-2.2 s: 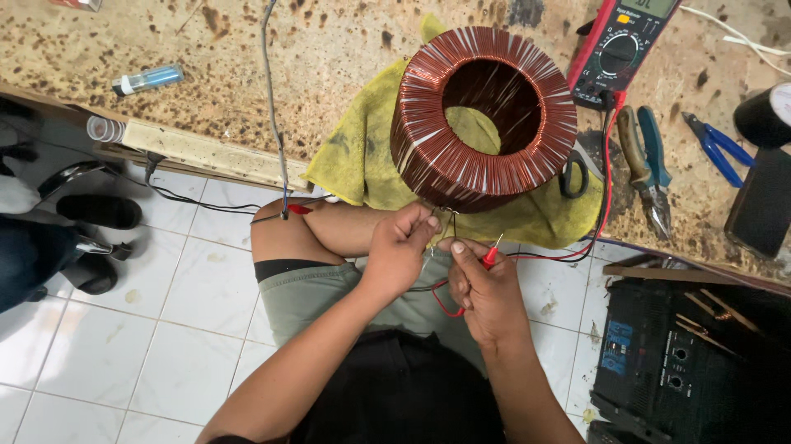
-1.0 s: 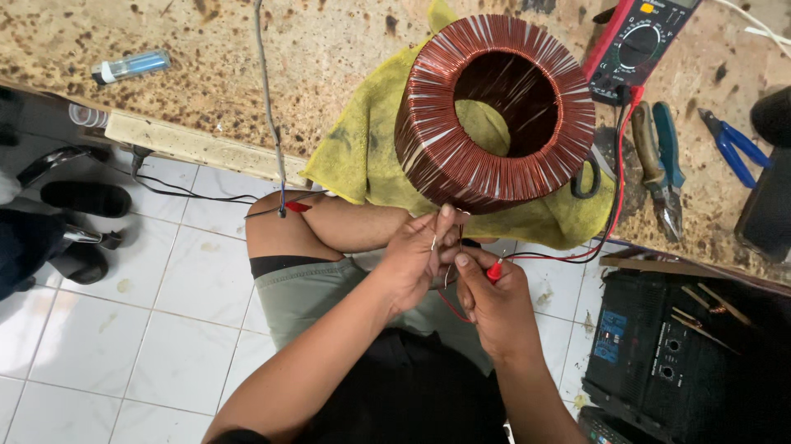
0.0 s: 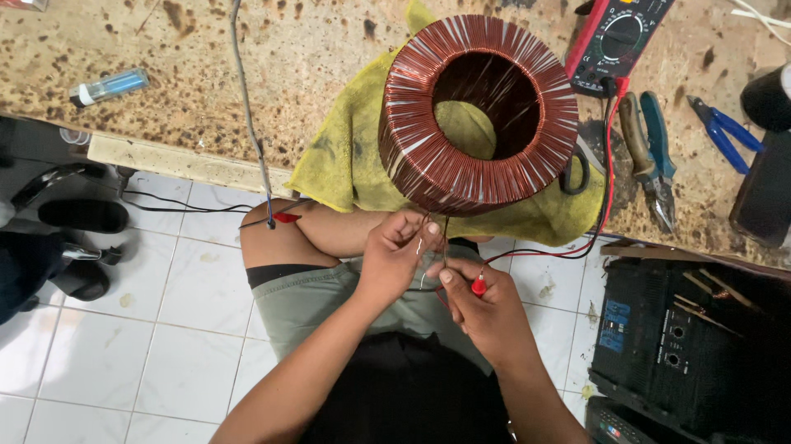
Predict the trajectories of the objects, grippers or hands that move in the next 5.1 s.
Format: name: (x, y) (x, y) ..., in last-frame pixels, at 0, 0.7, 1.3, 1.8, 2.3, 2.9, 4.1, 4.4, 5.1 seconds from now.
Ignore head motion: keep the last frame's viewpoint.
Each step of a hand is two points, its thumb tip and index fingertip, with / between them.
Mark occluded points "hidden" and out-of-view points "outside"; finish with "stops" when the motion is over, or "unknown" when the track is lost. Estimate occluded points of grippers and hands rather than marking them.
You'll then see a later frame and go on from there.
red multimeter probe: (480, 286) (483, 293) (505, 290) (510, 295) (476, 266) (490, 256) (478, 256) (479, 255) (478, 271)
left hand: (436, 226)/(434, 236) (432, 229)/(431, 238) (430, 234)/(436, 235) (433, 234)/(444, 236) (439, 252)/(455, 246) (434, 257)/(450, 234) (419, 232)/(427, 241) (438, 224)/(444, 239) (446, 223)/(440, 241)
right hand: (445, 272)/(428, 274) (449, 276)/(433, 278) (467, 270)/(450, 275) (475, 278)/(454, 277) (439, 251)/(437, 232) (456, 239)/(450, 240) (453, 228)/(445, 238) (455, 232)/(452, 250) (461, 237)/(461, 223)

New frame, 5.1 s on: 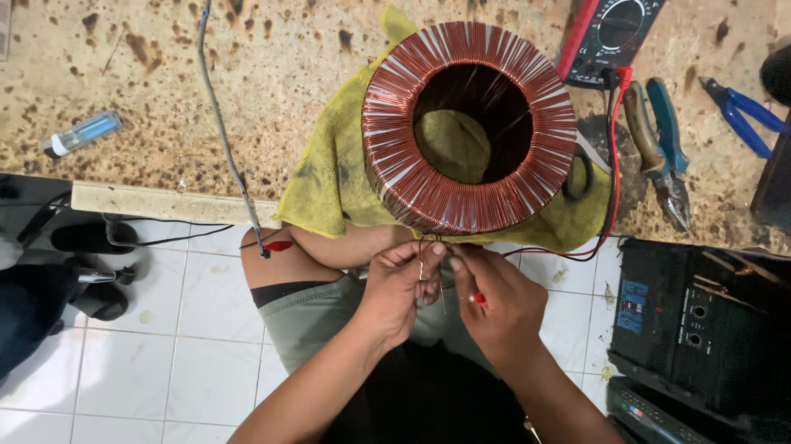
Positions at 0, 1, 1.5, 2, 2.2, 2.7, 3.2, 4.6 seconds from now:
red multimeter probe: (477, 298) (502, 305) stops
pliers with tan and teal handles: (660, 159) (660, 159) (681, 148) (698, 358) (545, 385) (583, 383) (553, 331) (497, 285)
left hand: (441, 246)/(436, 266) (441, 258)/(451, 254) (446, 262)/(458, 249) (457, 256)/(469, 257) (460, 263)/(470, 263) (462, 259)/(450, 286) (461, 258)/(455, 277) (450, 264)/(445, 282)
right hand: (456, 264)/(456, 249) (627, 282)/(670, 253) (700, 196)/(701, 171) outside/(747, 337) (559, 332)/(536, 356) (561, 406)/(545, 327) (560, 341)/(547, 278) (549, 320)/(502, 261)

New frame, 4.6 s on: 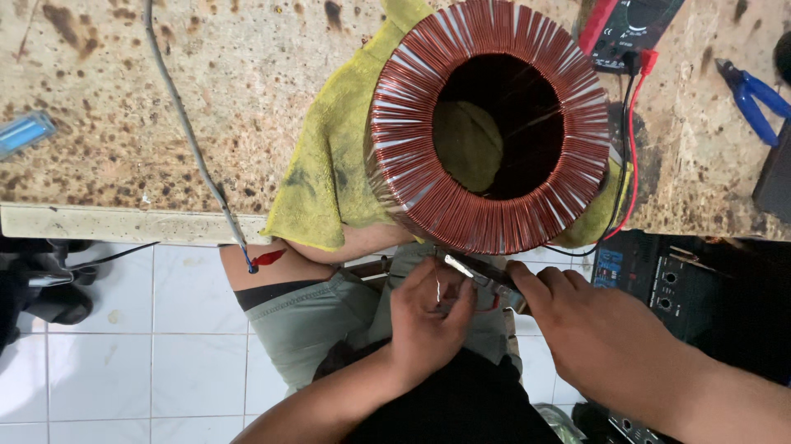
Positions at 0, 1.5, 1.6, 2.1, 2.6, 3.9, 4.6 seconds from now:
pliers with tan and teal handles: (509, 294) (501, 320) (495, 319) (491, 326) (496, 336) (540, 350) (483, 333)
left hand: (464, 279)/(459, 301) (496, 293)/(528, 284) (496, 296)/(527, 285) (495, 295)/(502, 276) (494, 278)/(500, 286) (471, 265)/(459, 294) (449, 285)/(451, 298)
right hand: (563, 328)/(514, 268) (516, 373)/(525, 301) (506, 374)/(519, 300) (500, 383)/(499, 300) (480, 414)/(521, 323) (556, 414)/(515, 364) (512, 408)/(458, 358)

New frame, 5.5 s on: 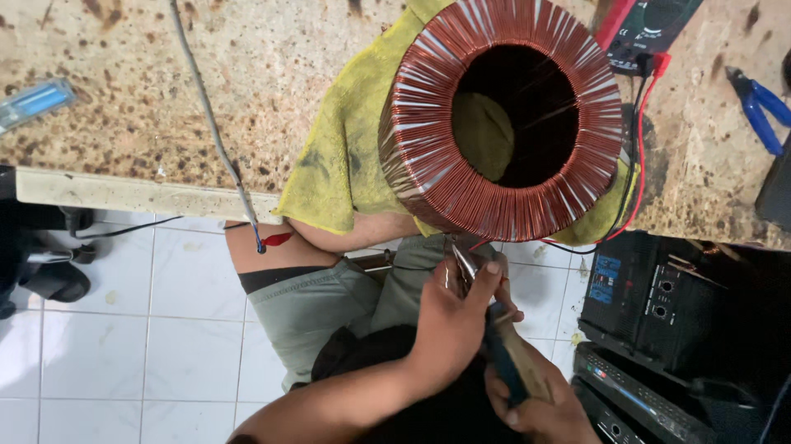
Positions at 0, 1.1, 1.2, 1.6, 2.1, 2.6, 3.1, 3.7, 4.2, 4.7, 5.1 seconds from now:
red multimeter probe: (502, 287) (502, 287) (502, 287) (502, 287) (502, 287) (502, 287) (502, 287) (505, 296) (574, 297) (489, 327) (517, 312)
black multimeter probe: hidden hidden hidden hidden hidden hidden hidden hidden (402, 257) (420, 298) (441, 345)
pliers with tan and teal handles: (499, 326) (482, 327) (485, 330) (579, 329) (713, 191) (712, 146) stops
left hand: (496, 263)/(498, 277) (485, 266)/(492, 263) (468, 259)/(491, 262) (462, 262)/(486, 246) (458, 280)/(472, 270) (459, 266)/(483, 264) (474, 311)/(492, 316) (424, 276)/(422, 251) (404, 263)/(401, 257) (469, 351)/(468, 339) (419, 368)/(437, 343)
right hand: (506, 417)/(482, 335) (528, 404)/(476, 390) (551, 417)/(540, 431) (563, 418)/(534, 328) (673, 235)/(701, 216) (673, 186)/(746, 155) (746, 220)/(759, 208) (499, 297)/(499, 286) (546, 299)/(563, 302) (485, 332)/(484, 319) (514, 322)/(520, 311)

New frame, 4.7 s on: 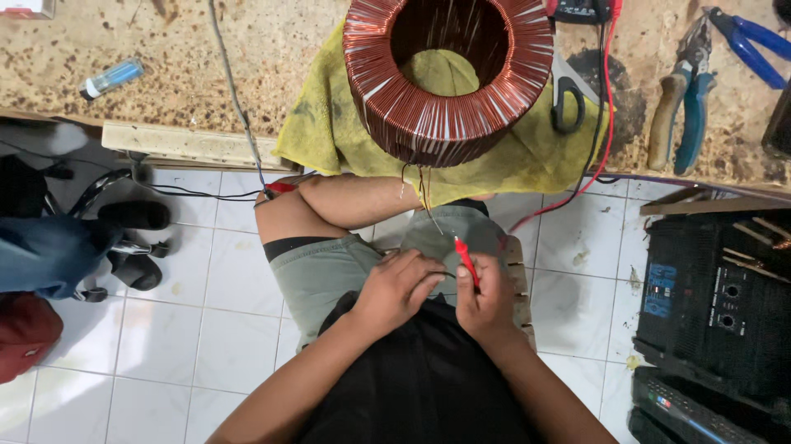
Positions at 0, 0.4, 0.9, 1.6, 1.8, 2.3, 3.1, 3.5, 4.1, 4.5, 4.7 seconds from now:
red multimeter probe: (468, 263) (499, 252) (467, 281) (452, 240) (472, 230) (442, 204) (438, 205) (438, 203) (467, 190) (463, 193) (448, 196)
black multimeter probe: (411, 247) (419, 275) (451, 274) (438, 234) (446, 236) stops
left hand: (443, 277)/(443, 268) (398, 295)/(415, 272) (402, 254)/(409, 237) (423, 232)/(425, 223) (418, 227)/(422, 223) (411, 224)/(415, 223) (414, 226)/(416, 222) stops
right hand: (464, 266)/(466, 259) (496, 261)/(504, 254) (467, 282)/(461, 274) (456, 240)/(449, 232) (477, 235)/(467, 218) (449, 202)/(424, 187) (445, 205)/(422, 194) (445, 204)/(423, 190) (471, 192)/(457, 171) (467, 193)/(452, 174) (449, 195)/(433, 181)

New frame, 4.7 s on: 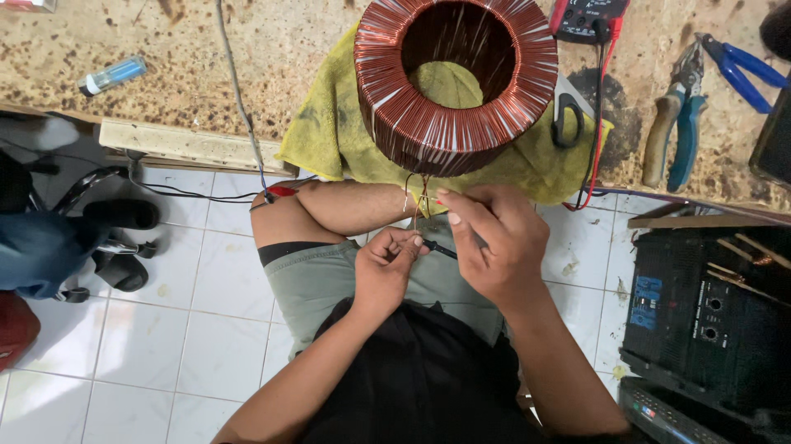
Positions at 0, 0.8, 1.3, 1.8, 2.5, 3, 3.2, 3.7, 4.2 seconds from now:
red multimeter probe: (455, 208) (457, 210) (463, 213) (462, 253) (453, 273) (439, 255) (438, 254) (461, 236) (443, 277)
black multimeter probe: (442, 250) (441, 249) (442, 251) (432, 246) (432, 245) (418, 231) (419, 231) (411, 242) (423, 256)
left hand: (418, 238)/(420, 236) (417, 238)/(420, 236) (418, 238)/(421, 236) (418, 238)/(421, 235) (405, 219)/(404, 201) (399, 215)/(398, 204) (399, 207)/(400, 205) (390, 207)/(394, 210) (403, 230)/(403, 231)
right hand: (456, 208)/(441, 193) (462, 211)/(445, 193) (466, 212)/(454, 198) (440, 239)/(446, 244) (433, 250)/(439, 238) (415, 235)/(421, 227) (413, 235)/(419, 226) (463, 237)/(450, 222) (416, 267)/(426, 250)

